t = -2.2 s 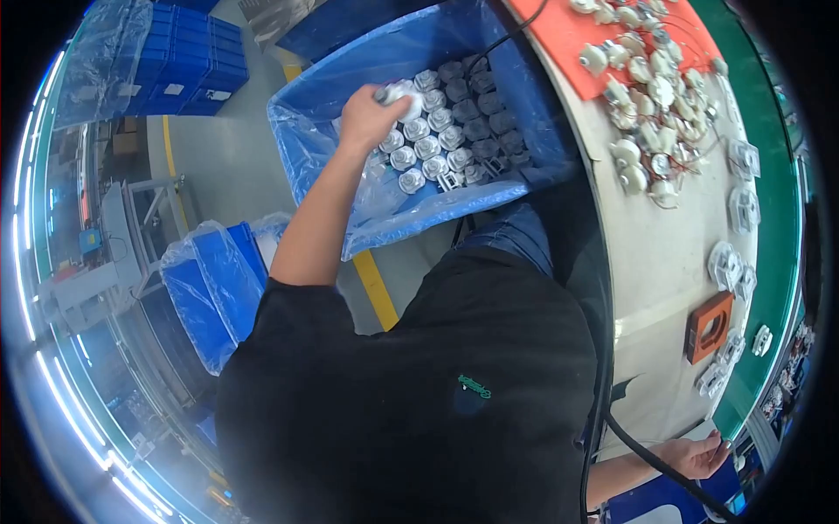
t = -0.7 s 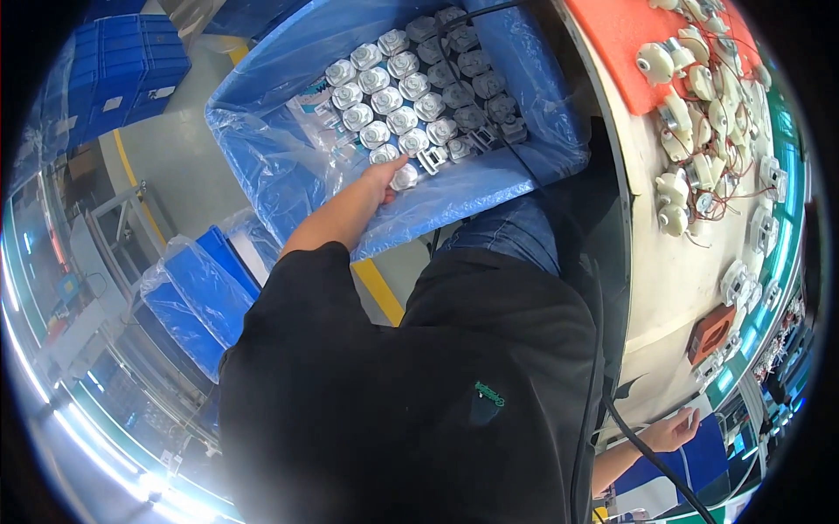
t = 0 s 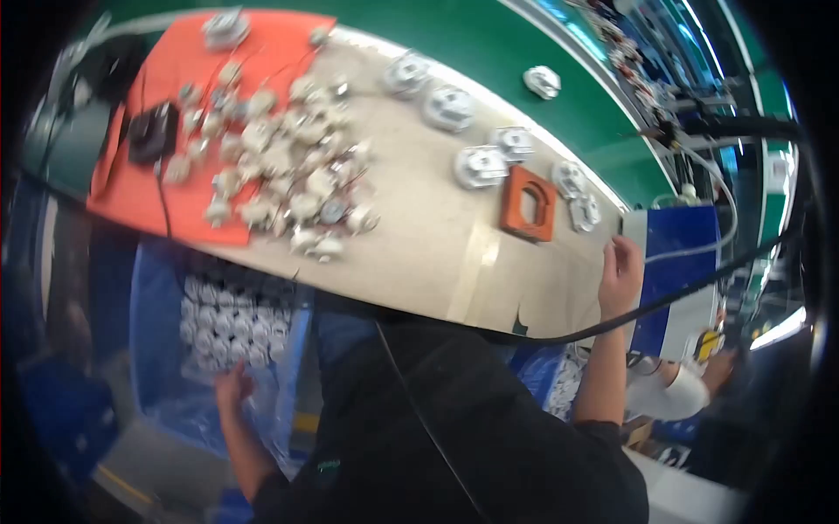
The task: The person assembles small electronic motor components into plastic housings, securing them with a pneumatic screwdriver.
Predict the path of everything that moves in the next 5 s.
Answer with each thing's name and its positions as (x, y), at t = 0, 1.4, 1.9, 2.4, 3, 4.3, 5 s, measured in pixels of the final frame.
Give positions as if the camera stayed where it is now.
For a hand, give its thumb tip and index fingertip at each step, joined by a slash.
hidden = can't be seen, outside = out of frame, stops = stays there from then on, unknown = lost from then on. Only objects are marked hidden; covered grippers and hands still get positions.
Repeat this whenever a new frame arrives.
white plastic housing: (541, 81) (511, 40) (518, 39) (540, 188) (556, 193) stops
small motor with wires: hidden hidden hidden hidden hidden (379, 132) (402, 65)
left hand: (238, 357)/(240, 371) (481, 42)/(524, 26) (500, 52)/(515, 32) (535, 206)/(524, 158) (518, 241)/(510, 181) (368, 149)/(378, 120) (407, 92)/(394, 37)
right hand: (608, 245)/(614, 237) (578, 168)/(589, 162) (600, 215)/(614, 206) (591, 231)/(605, 222) (533, 241)/(539, 216) (557, 255)/(562, 232) (544, 235)/(541, 212)

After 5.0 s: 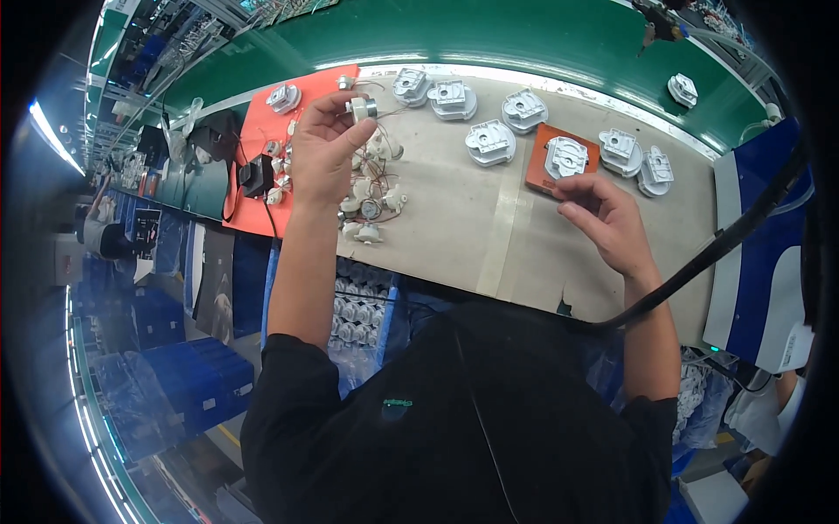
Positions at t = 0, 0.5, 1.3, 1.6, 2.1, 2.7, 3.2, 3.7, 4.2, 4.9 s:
small motor with wires: (362, 109) (398, 122) (337, 125) (420, 142) (555, 169) (575, 154) stops
small motor with wires: (391, 149) (425, 162) (392, 170) hidden hidden hidden hidden hidden hidden hidden
left hand: (370, 125)/(351, 93) (403, 143)/(389, 99) (333, 145)/(328, 103) (435, 180)/(403, 116) (557, 190)/(570, 143) (557, 185)/(560, 138) (553, 174)/(567, 144) (548, 170)/(566, 148) (553, 169)/(565, 147) (528, 69)/(524, 37)
right hand: (566, 206)/(560, 183) (457, 181)/(437, 129) (408, 180)/(438, 174) (477, 166)/(451, 110) (573, 142)/(545, 138) (585, 158)/(586, 140) (578, 164)/(579, 146) (577, 165)/(582, 151) (578, 164)/(584, 149) (573, 164)/(579, 144)

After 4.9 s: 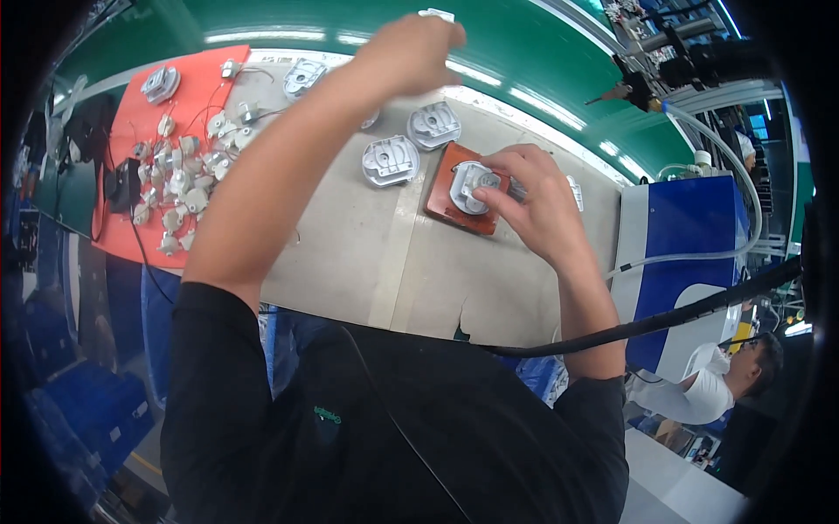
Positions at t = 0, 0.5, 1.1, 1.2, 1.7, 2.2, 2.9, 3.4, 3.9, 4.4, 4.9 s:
white plastic housing: (438, 18) (423, 32) (393, 89) (402, 91) stops
black pneumatic screwdriver: (708, 65) (708, 65) (682, 50) (694, 98) (635, 139) (666, 153) (681, 159) (659, 152) (618, 133) (614, 133) (604, 131)
left hand: (449, 77)/(454, 40) (409, 50)/(421, 16) (401, 100)/(404, 45) (444, 133)/(452, 70) (433, 208)/(470, 151) (479, 210)/(507, 166) (511, 217)/(504, 205) (497, 224)/(500, 174) (441, 221)/(432, 182) (447, 219)/(433, 188) (449, 218)/(432, 191)
right hand: (484, 192)/(492, 169) (673, 139)/(740, 139) unknown

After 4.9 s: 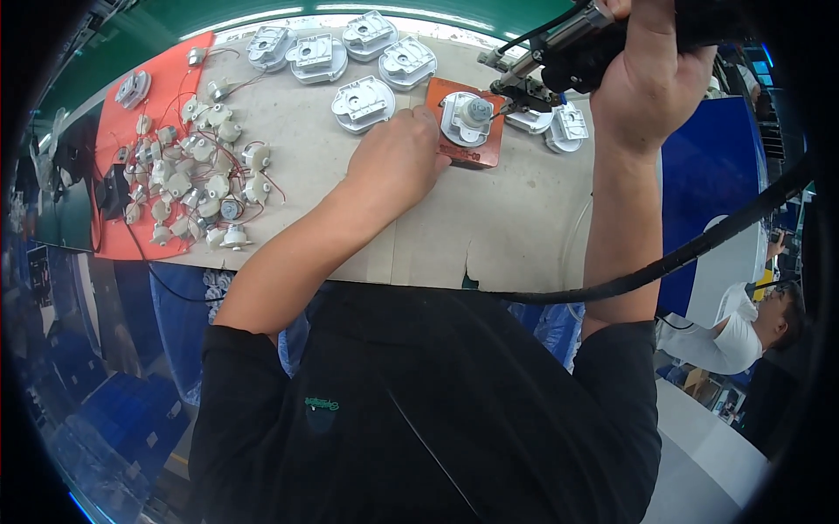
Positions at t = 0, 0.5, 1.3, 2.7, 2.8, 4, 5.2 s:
white plastic housing: (465, 119) (465, 119) (465, 119) (477, 123) (476, 121) (455, 165) (463, 115)
white plastic housing: hidden hidden hidden outside outside (498, 4) outside
small motor with wires: (478, 111) (478, 111) (478, 111) (487, 112) (485, 110) (460, 155) hidden
black pneumatic screwdriver: (596, 50) (649, 47) (585, 25) hidden hidden hidden hidden
left hand: (444, 159)/(422, 133) (451, 162)/(427, 135) (455, 163)/(431, 132) (446, 161)/(461, 84) (445, 161)/(462, 83) (451, 190)/(463, 109) (499, 137)/(493, 78)

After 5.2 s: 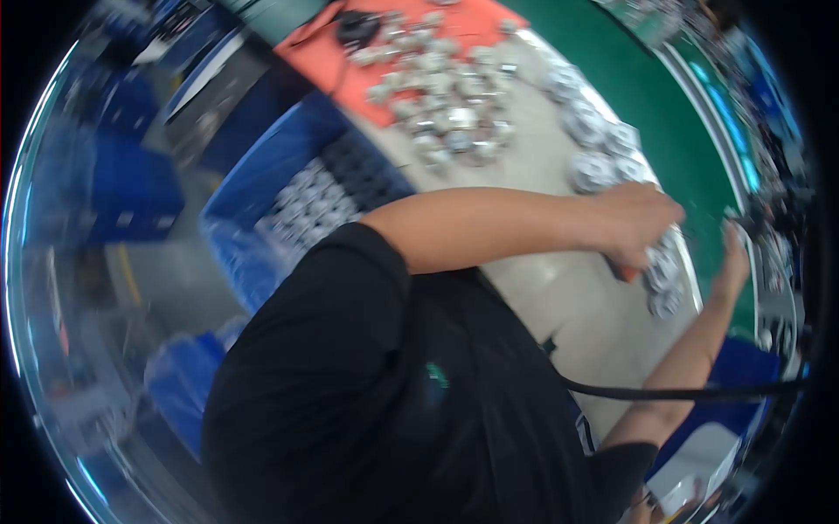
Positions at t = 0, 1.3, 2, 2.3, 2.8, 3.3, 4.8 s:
white plastic housing: (652, 236) (284, 233) hidden hidden hidden hidden hidden
white plastic housing: (734, 223) (708, 361) (680, 332) (656, 253) (643, 247) (637, 239) (633, 235)
small motor with wires: hidden hidden (439, 156) (439, 156) (439, 156) (426, 148) (656, 244)
left hand: (640, 267)/(665, 231) (287, 229)/(277, 241) (267, 211)/(262, 225) (266, 181)/(259, 183) (388, 124)/(388, 100) (449, 172)/(444, 150) (623, 242)/(641, 208)
right hand: (731, 233)/(731, 234) (706, 362)/(719, 357) (662, 339)/(704, 327) (641, 275)/(679, 233) (629, 276)/(664, 224) (635, 290)/(659, 259) (658, 260)/(669, 243)

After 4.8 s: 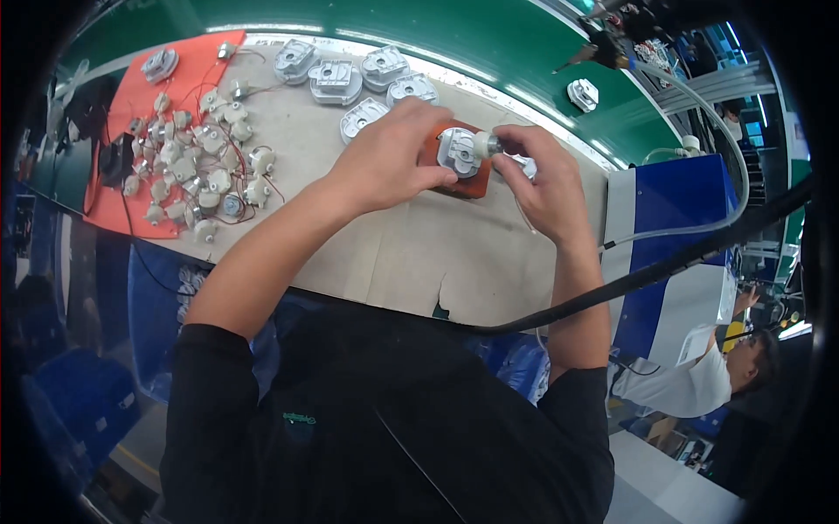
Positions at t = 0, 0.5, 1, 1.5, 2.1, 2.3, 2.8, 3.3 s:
small motor with wires: (486, 144) (472, 150) stops
black pneumatic screwdriver: (642, 24) (642, 24) (642, 24) (642, 24) (659, 24) (658, 81) (594, 87) (581, 91)
left hand: (451, 169)/(448, 122) (453, 168)/(465, 140) (454, 166)/(467, 138) (457, 170)/(473, 137) (448, 168)/(457, 133) stops
right hand: (501, 158)/(501, 132) (486, 158)/(483, 136) (483, 158)/(482, 138) (487, 156)/(485, 129) unknown

